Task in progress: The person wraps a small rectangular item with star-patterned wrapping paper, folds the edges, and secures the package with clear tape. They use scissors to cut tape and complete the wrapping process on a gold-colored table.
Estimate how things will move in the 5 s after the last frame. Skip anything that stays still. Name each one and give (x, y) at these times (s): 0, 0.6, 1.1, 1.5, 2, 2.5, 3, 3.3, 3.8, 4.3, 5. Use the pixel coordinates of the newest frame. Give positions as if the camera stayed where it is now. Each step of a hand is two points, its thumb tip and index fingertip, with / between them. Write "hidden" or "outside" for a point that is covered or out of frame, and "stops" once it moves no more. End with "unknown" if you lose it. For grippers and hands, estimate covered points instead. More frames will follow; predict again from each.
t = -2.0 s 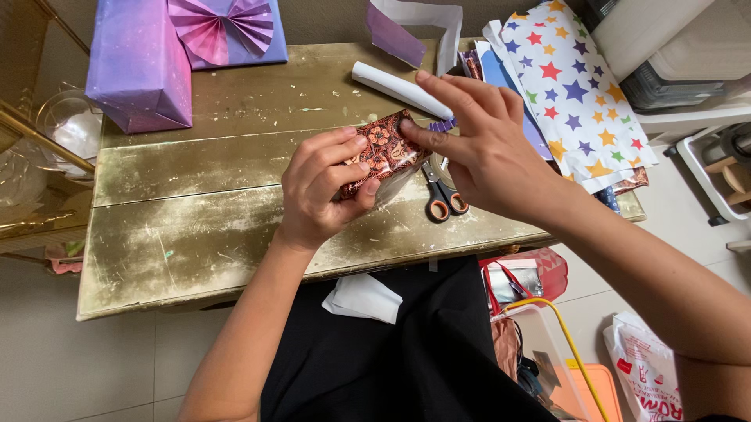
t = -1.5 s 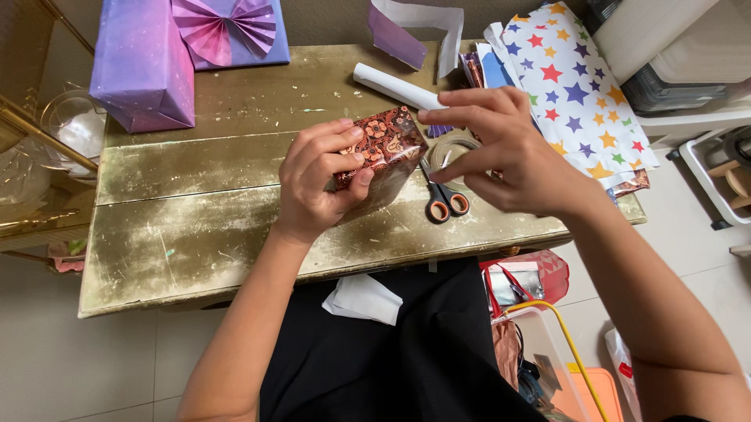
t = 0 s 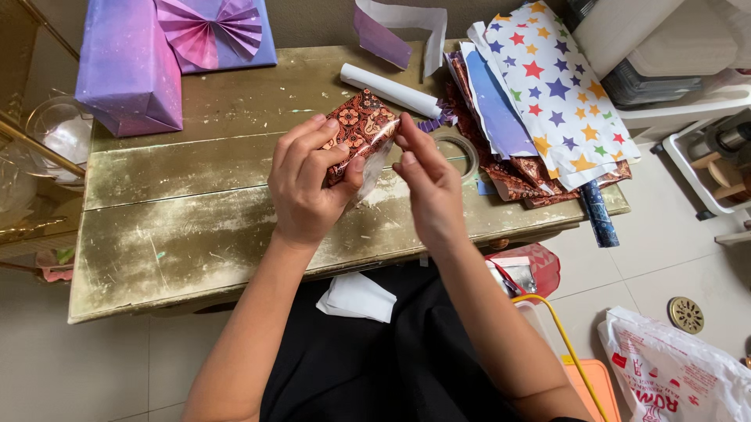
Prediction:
box wrapped in brown batik paper: (356, 138) (356, 133) (356, 135) (363, 145) (362, 149) (363, 148) (364, 147) (364, 148) (336, 123) (345, 126) (336, 120)
left hand: (362, 154)/(340, 152) (367, 155)/(336, 150) (358, 160)/(334, 153) (361, 168)/(340, 163) (362, 168)/(342, 165) (362, 167)/(342, 165) (362, 168)/(342, 165) (361, 168)/(341, 164) (360, 151)/(328, 146) (334, 157)/(323, 132) (330, 151)/(321, 145)
right hand: (403, 156)/(407, 118) (439, 259)/(434, 264) (438, 241)/(436, 245) (409, 140)/(416, 141) (376, 128)/(378, 126) (370, 131)/(376, 125) (374, 146)/(404, 115) (370, 135)/(374, 100) (384, 93)/(385, 60) (443, 208)/(435, 210) (410, 259)/(408, 265)

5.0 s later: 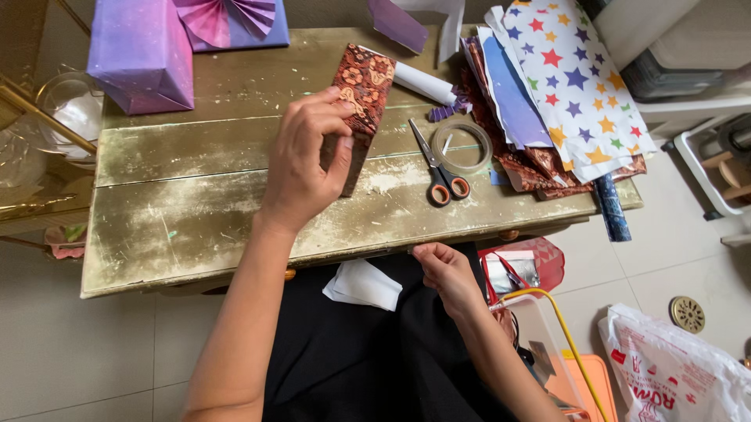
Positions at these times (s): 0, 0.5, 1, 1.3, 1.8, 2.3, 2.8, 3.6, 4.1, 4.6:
box wrapped in brown batik paper: (359, 103) (353, 98) (332, 107) (322, 107) (314, 110) (315, 111) (318, 110) (344, 137) (330, 138) (280, 99)
left hand: (351, 135)/(343, 128) (363, 146)/(361, 137) (372, 147)/(343, 146) (369, 149)/(339, 150) (368, 157)/(347, 114) (363, 160)/(354, 123) (357, 153)/(360, 132) (351, 200)/(313, 130) (287, 186)/(260, 141) (232, 115)/(219, 110)
right hand: (419, 250)/(417, 256) (460, 173)/(454, 180) (380, 106)/(382, 118) (376, 120)/(377, 132) (369, 127)/(379, 142) (376, 135)/(384, 152) (388, 166)/(393, 177) (337, 180)/(376, 126) (380, 145)/(371, 140) (334, 96)/(346, 97)

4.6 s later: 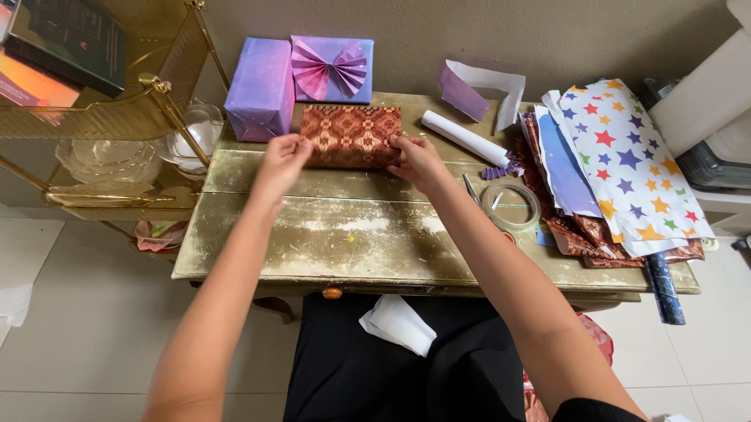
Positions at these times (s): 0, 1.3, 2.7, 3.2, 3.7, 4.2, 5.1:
box wrapped in brown batik paper: (351, 136) (263, 72) (249, 49) stops
scissors with black and orange handles: (473, 193) (473, 193) (473, 193) (492, 201) (519, 238) (643, 207) hidden
roll of clear tape: (510, 205) (510, 205) (510, 205) (510, 205) (510, 205) (513, 210) (505, 186)
blue-purple gradient paper sheet: (566, 166) (566, 166) (566, 166) (566, 166) (566, 166) (566, 166) (583, 158)
left hand: (313, 143)/(300, 139) (238, 96)/(209, 84) (352, 149)/(341, 134) (480, 236)/(480, 226) (464, 200)/(461, 193) (494, 237)/(490, 219) (537, 216)/(531, 206)
right hand: (394, 139)/(402, 142) (312, 40)/(325, 42) (446, 181)/(460, 163) (470, 236)/(485, 217) (491, 252)/(501, 244) (635, 218)/(641, 220) (600, 179)/(602, 185)

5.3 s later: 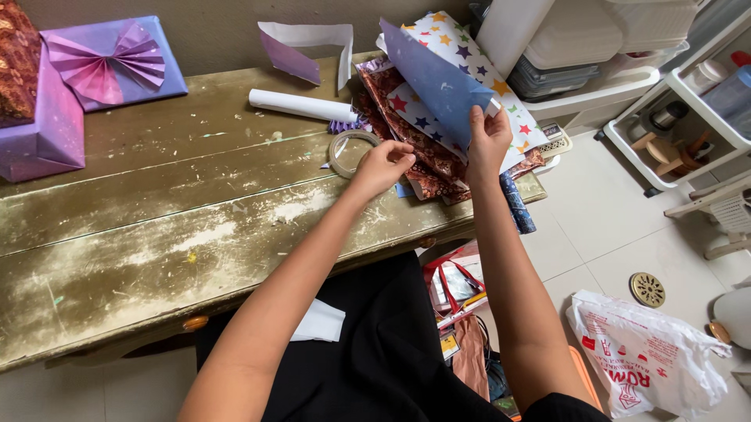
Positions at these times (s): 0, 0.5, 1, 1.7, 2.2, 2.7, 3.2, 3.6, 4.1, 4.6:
blue-purple gradient paper sheet: (437, 82) (387, 106) (346, 119) (353, 93) (461, 119) stops
small star-patterned wrapping paper sheet: (447, 114) (447, 114) (439, 97) (456, 55) (356, 88) (221, 157) (236, 223) (212, 220) stops
left hand: (415, 157)/(411, 149) (363, 123)/(360, 111) (326, 122)/(326, 113) (340, 120)/(338, 113) (358, 140)/(368, 133) (183, 166)/(170, 149) (212, 239)/(197, 214) (35, 225)/(23, 209) outside outside
right hand: (476, 107)/(477, 104) (391, 188)/(388, 175) (434, 146)/(440, 135) (513, 75)/(512, 72) (378, 189)/(374, 175) (327, 152)/(328, 148) (306, 215)/(308, 197) (274, 218)/(278, 202) (293, 220)/(295, 213) (309, 217)/(309, 209)

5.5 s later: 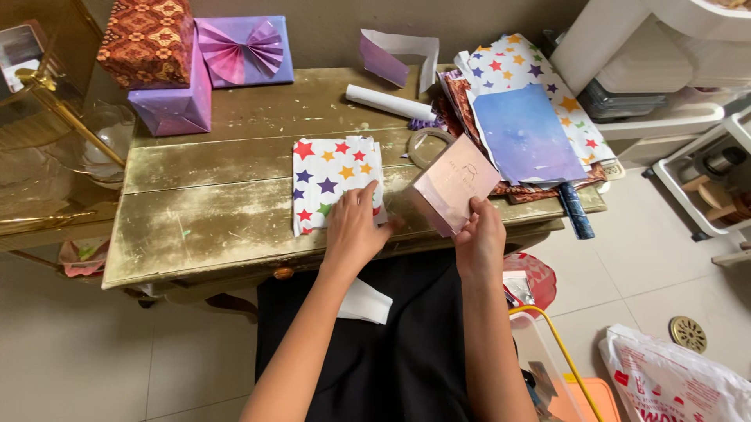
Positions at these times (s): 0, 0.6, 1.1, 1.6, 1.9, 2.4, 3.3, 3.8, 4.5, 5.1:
small star-patterned wrapping paper sheet: (336, 182) (337, 184) (357, 152) (330, 139) (330, 139) (330, 139) (322, 133) (345, 132) stops
small pink iridescent box: (455, 184) (434, 166) (396, 154) (363, 170) (361, 160) (361, 164) (352, 157) (359, 168) (354, 164) (351, 167)
left hand: (397, 221)/(371, 180) (377, 210)/(366, 201) (325, 152)/(318, 151) (284, 176)/(271, 152) (364, 173)/(352, 151) (374, 186)/(342, 154) (377, 188)/(350, 153) (352, 197)/(341, 190) (329, 212)/(325, 183) (328, 192)/(315, 192)
right hand: (476, 200)/(471, 189) (460, 177)/(452, 165) (422, 160)/(404, 160) (386, 164)/(380, 161) (378, 165)/(380, 160) (406, 177)/(423, 160) (377, 184)/(362, 168) (389, 181)/(382, 153) (396, 181)/(402, 180) (394, 181)/(402, 184)

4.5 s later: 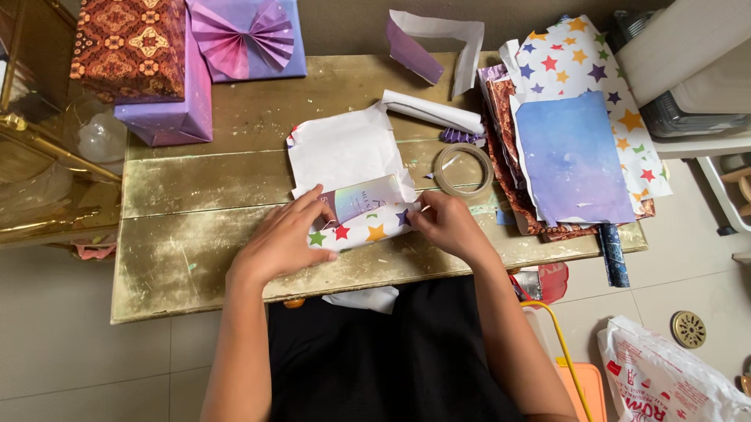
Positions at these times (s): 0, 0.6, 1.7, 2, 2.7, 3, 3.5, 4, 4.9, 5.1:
small star-patterned wrapping paper sheet: (352, 176) (350, 178) (340, 184) (339, 183) (339, 184) (337, 183) (342, 226) (351, 226) stops
left hand: (332, 260)/(329, 220) (332, 232)/(316, 231) (344, 246)/(317, 202) (364, 244)/(364, 225) (365, 246)/(361, 226) (365, 244)/(360, 221) (367, 270)/(360, 240) (327, 244)/(307, 243) (311, 252)/(298, 243) (310, 257)/(307, 241)
right hand: (412, 216)/(419, 213) (409, 214)/(418, 217) (406, 213)/(418, 218) (407, 210)/(418, 208) (341, 120)/(340, 117) (339, 106)/(332, 99) (375, 246)/(375, 237) (376, 255)/(372, 249) stops

